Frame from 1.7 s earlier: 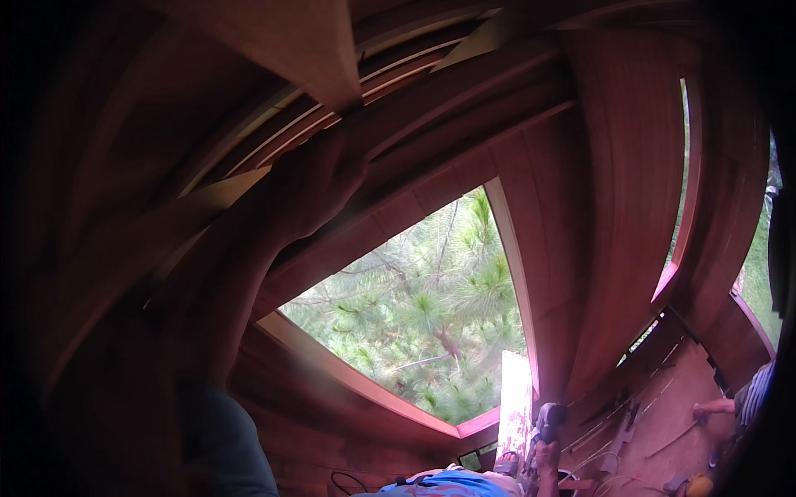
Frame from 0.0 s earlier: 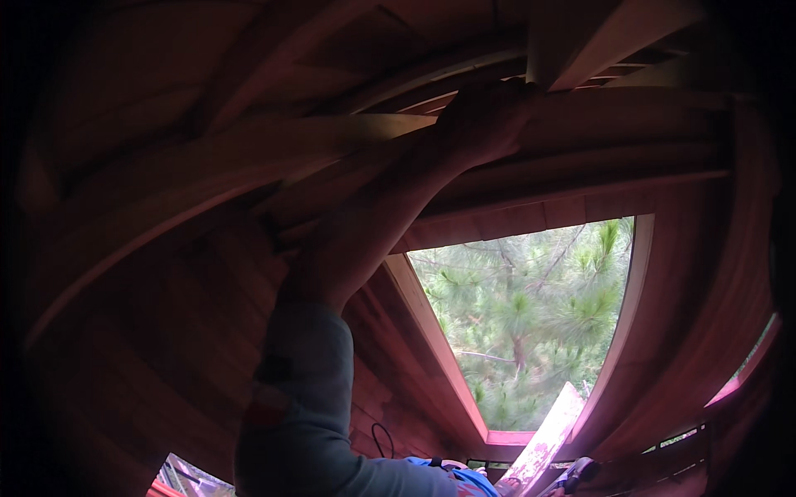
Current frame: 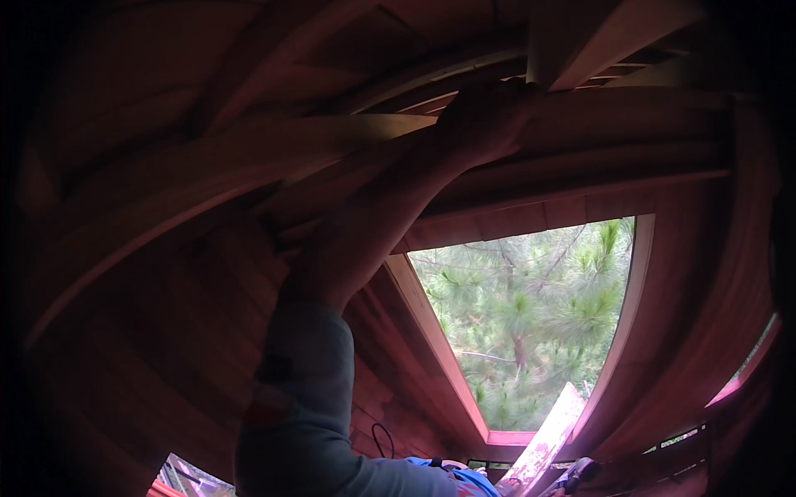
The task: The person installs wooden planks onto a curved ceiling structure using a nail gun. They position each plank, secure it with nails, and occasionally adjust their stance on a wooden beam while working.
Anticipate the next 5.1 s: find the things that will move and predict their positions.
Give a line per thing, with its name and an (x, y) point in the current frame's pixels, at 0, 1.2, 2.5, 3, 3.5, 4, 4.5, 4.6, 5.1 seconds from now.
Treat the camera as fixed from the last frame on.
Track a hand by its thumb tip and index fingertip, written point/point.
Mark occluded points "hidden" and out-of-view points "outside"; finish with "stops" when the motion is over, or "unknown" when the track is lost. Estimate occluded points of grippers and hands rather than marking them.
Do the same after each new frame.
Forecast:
pneumatic nail gun: (573, 476) (569, 469) (651, 419) hidden hidden hidden hidden hidden hidden
long reddish wooden plank: (547, 124) (540, 117) (551, 117) (568, 120) (565, 115) (567, 119) (571, 120) (566, 116) (565, 116)
left hand: (526, 124)/(533, 95) (531, 124)/(523, 94) (485, 119)/(490, 88) (481, 127)/(502, 97) (476, 132)/(507, 96) (475, 136)/(508, 98) (489, 129)/(523, 104) (488, 130)/(521, 102) (479, 132)/(515, 101)
right hand: (513, 450)/(512, 449) (492, 452)/(492, 451) (634, 424)/(634, 427) (774, 250)/(771, 248) (770, 228)/(766, 223) (766, 192)/(760, 194) (763, 196)/(759, 194) (765, 195)/(761, 191) (768, 192)/(761, 188)

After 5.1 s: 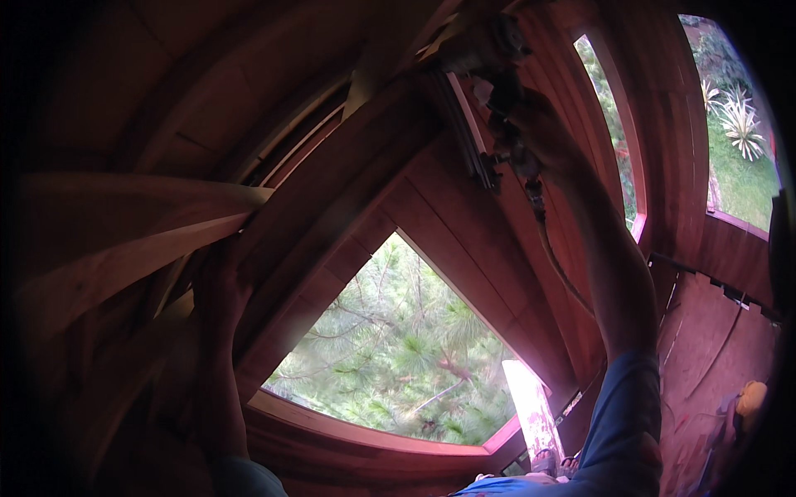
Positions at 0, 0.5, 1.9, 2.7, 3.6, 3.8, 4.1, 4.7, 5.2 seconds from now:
pneumatic nail gun: (493, 82) (495, 82) (509, 91) (504, 394) (471, 418) (465, 420) (444, 439) (331, 490) outside
long reddish wooden plank: (289, 214) (291, 215) (289, 216) (266, 236) (267, 237) (263, 232) (251, 254) (190, 336) (178, 376)
left hand: (238, 274)/(243, 235) (237, 273)/(238, 235) (237, 271)/(237, 236) (247, 250)/(243, 218) (267, 262)/(253, 248) (269, 262)/(255, 248) (248, 362)/(236, 347) (190, 391)/(176, 366) (167, 390)/(165, 362)
right hand: (494, 102)/(488, 106) (493, 100)/(488, 106) (505, 113)/(503, 118) (502, 414)/(497, 396) (468, 441)/(464, 425) (464, 444)/(459, 428) (446, 459)/(440, 446) outside outside

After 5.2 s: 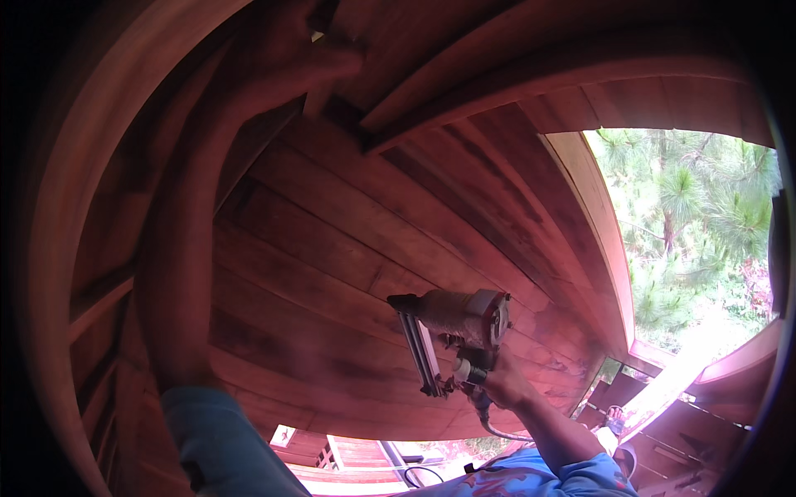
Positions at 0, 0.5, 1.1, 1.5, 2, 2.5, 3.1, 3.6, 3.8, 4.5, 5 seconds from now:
pneumatic nail gun: (460, 333) (447, 322) (393, 230) (431, 256) (502, 263) (464, 273) (385, 267) (393, 257) (384, 235) (352, 199) (349, 188)
long reddish wooden plank: (398, 31) (410, 29) (408, 31) outside outside outside outside outside outside (404, 7) (419, 13)
left hand: (358, 59)/(372, 5) (347, 63)/(364, 18) (344, 59)/(365, 30) (350, 64)/(358, 28) (354, 60)/(352, 31) (341, 63)/(350, 25) (337, 58)/(351, 34) (344, 52)/(348, 40) (330, 59)/(352, 27) (334, 44)/(352, 22) (351, 52)/(366, 31)
right hand: (455, 367)/(456, 363) (441, 354)/(436, 346) (391, 270)/(371, 280) (430, 309)/(398, 261) (465, 347)/(433, 314) (424, 323)/(413, 327) (378, 299)/(363, 285) (385, 295)/(369, 279) (366, 274)/(352, 271) (342, 220)/(317, 231) (328, 221)/(311, 234)

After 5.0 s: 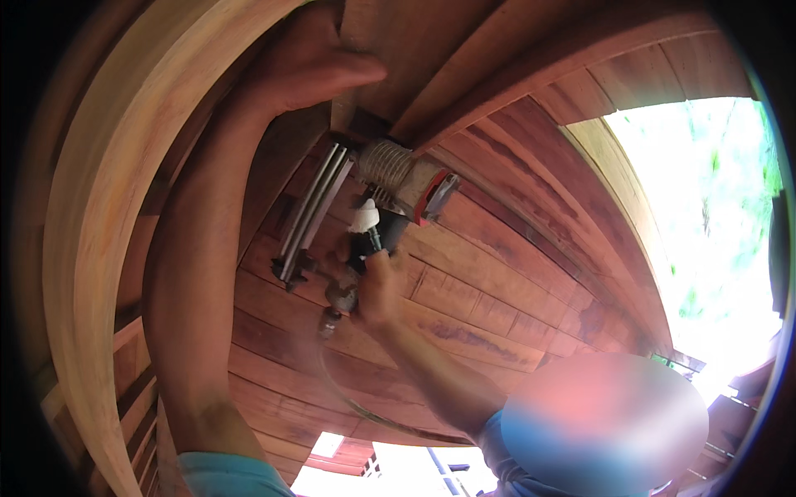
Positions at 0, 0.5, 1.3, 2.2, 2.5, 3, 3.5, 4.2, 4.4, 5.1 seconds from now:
pneumatic nail gun: (379, 199) (360, 252) (523, 229) (481, 136) (497, 138) (492, 135) (514, 135) (484, 132) (517, 126) (495, 105)
long reddish wooden plank: (417, 22) outside hidden hidden hidden hidden outside hidden hidden hidden
left hand: (362, 69)/(374, 46) (379, 56)/(371, 2) (401, 58)/(372, 23) (395, 57)/(390, 10) (385, 56)/(388, 5) (395, 51)/(389, 4) (399, 53)/outside (385, 54)/(389, 4) (401, 64)/outside (399, 61)/(398, 5)
right hand: (361, 232)/(346, 246) (409, 286)/(383, 222) (448, 289)/(458, 247) (384, 206)/(424, 154) (396, 195)/(429, 155) (399, 188)/(424, 163) (409, 193)/(433, 156) (390, 210)/(400, 181) (405, 203)/(431, 171) (405, 196)/(420, 174)

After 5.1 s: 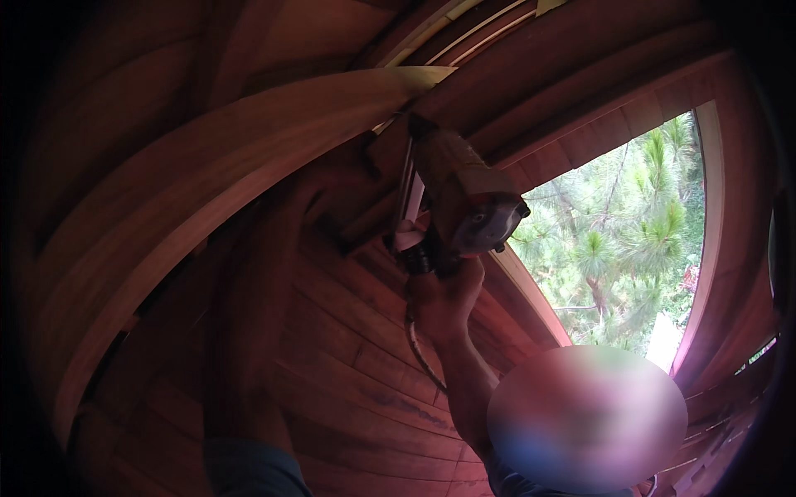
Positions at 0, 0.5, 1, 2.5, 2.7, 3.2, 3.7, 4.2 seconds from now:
pneumatic nail gun: (455, 196) (455, 199) (464, 202) (448, 373) (444, 373) (468, 364) (638, 243) (674, 109)
long reddish wooden plank: (553, 43) (550, 45) (559, 46) (400, 142) (398, 144) (504, 68) (558, 40) (568, 34)
left hand: (377, 181)/(384, 142) (374, 177)/(378, 146) (376, 160)/(385, 147) (362, 193)/(356, 167) (363, 194)/(356, 167) (374, 186)/(358, 150) (376, 180)/(357, 144) (494, 72)/(472, 30)
right hand: (413, 234)/(413, 231) (408, 237)/(414, 230) (412, 234)/(418, 232) (450, 406)/(439, 380) (450, 406)/(437, 382) (465, 395)/(463, 386) (616, 294)/(607, 242) (652, 132)/(637, 134)

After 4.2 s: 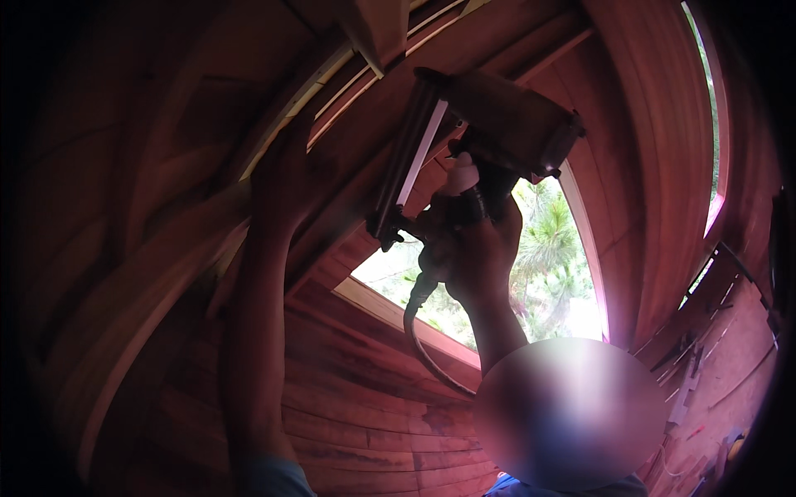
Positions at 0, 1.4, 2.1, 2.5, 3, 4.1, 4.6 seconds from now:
pneumatic nail gun: (479, 147) (456, 139) (461, 139) (460, 138) (485, 204) (590, 33) (594, 32)
long reddish wooden plank: (392, 99) (371, 108) (372, 106) (368, 108) (400, 101) (410, 97) (413, 95)
left hand: (328, 153)/(308, 117) (329, 146)/(320, 146) (332, 148)/(317, 140) (330, 146)/(317, 138) (343, 147)/(324, 137) (332, 158)/(313, 147) (332, 158)/(312, 152)
right hand: (455, 177)/(449, 179) (438, 157)/(422, 171) (437, 163)/(421, 165) (440, 160)/(420, 166) (509, 227)/(464, 264) (599, 31)/(580, 32) (601, 24)/(581, 35)

